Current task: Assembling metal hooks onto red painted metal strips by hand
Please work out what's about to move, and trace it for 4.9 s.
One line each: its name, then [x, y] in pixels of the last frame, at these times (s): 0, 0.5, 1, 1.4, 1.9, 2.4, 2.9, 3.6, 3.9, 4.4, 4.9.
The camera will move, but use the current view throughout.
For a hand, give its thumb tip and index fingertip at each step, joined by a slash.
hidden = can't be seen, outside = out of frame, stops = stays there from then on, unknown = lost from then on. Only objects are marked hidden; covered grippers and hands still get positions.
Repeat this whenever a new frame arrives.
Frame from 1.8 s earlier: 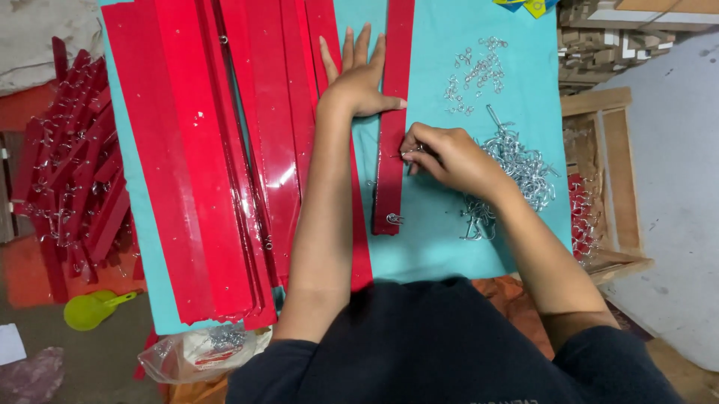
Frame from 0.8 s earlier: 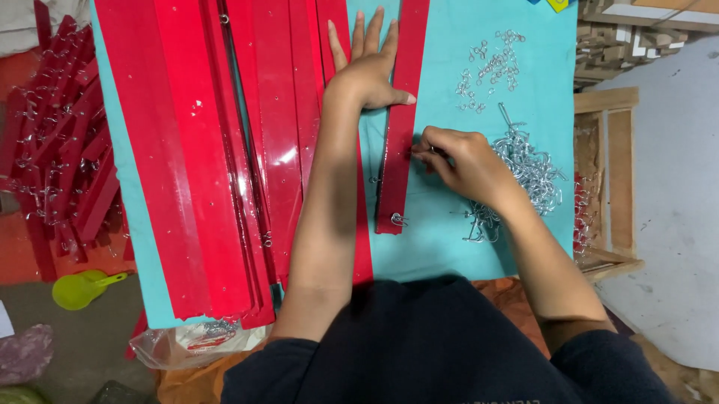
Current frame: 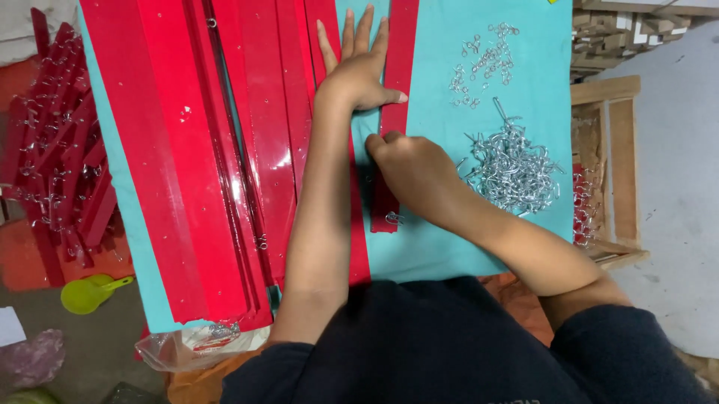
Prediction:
silver metal hook: hidden hidden hidden hidden [474, 143] [509, 106] [442, 113] [422, 80] [420, 79] [414, 79] [409, 78]
right hand: [399, 161]/[389, 155] [405, 162]/[392, 156] [408, 157]/[395, 158] [405, 164]/[408, 149] [471, 147]/[472, 141] [515, 103]/[512, 94] [442, 108]/[429, 114] [418, 81]/[431, 84] [418, 78]/[429, 82] [415, 80]/[407, 83] [409, 96]/[404, 47]

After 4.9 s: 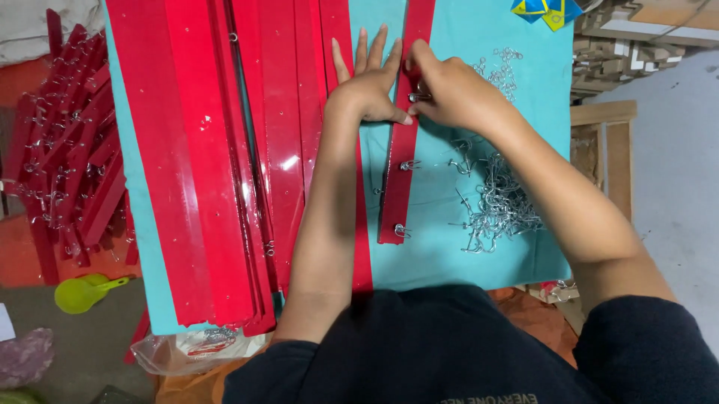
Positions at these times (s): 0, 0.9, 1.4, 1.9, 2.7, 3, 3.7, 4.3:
red painted strip with hooks: [407, 100] [409, 102] [408, 102] [408, 102] [408, 97] [416, 152] [414, 161] [414, 161]
silver metal hook: [418, 97] [425, 160] stops
silver metal hook: hidden [475, 110] [443, 35] [441, 31] [434, 25] [438, 86] [433, 96] [433, 96]
silver metal hook: hidden [465, 148] [465, 148] [465, 148] [465, 148] [465, 148] [467, 132] [456, 38]
left hand: [412, 128]/[398, 41] [418, 130]/[396, 50] [424, 131]/[398, 49] [424, 130]/[397, 49] [420, 141]/[401, 50] [397, 102]/[407, 73] [437, 122]/[411, 42] [437, 125]/[410, 43]
right hand: [418, 113]/[415, 67] [482, 111]/[497, 104] [440, 34]/[442, 29] [440, 30]/[441, 31] [439, 42]/[443, 43] [445, 89]/[441, 89] [463, 139]/[463, 131] [453, 37]/[458, 37]

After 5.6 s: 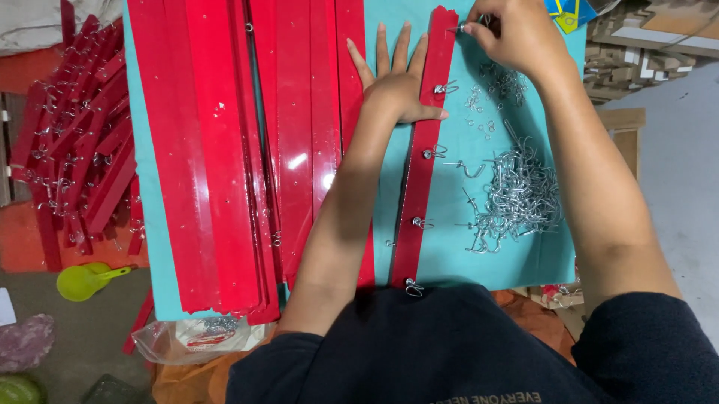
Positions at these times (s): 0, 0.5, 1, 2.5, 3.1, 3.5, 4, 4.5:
silver metal hook: [467, 27] [455, 23] hidden hidden outside outside outside outside
left hand: [447, 118]/[424, 33] [446, 118]/[424, 34] [446, 118]/[423, 34] [441, 49]/[437, 34] [449, 28]/[428, 42] [444, 25]/[425, 37] [452, 23]/[429, 37] [450, 16]/[428, 33]

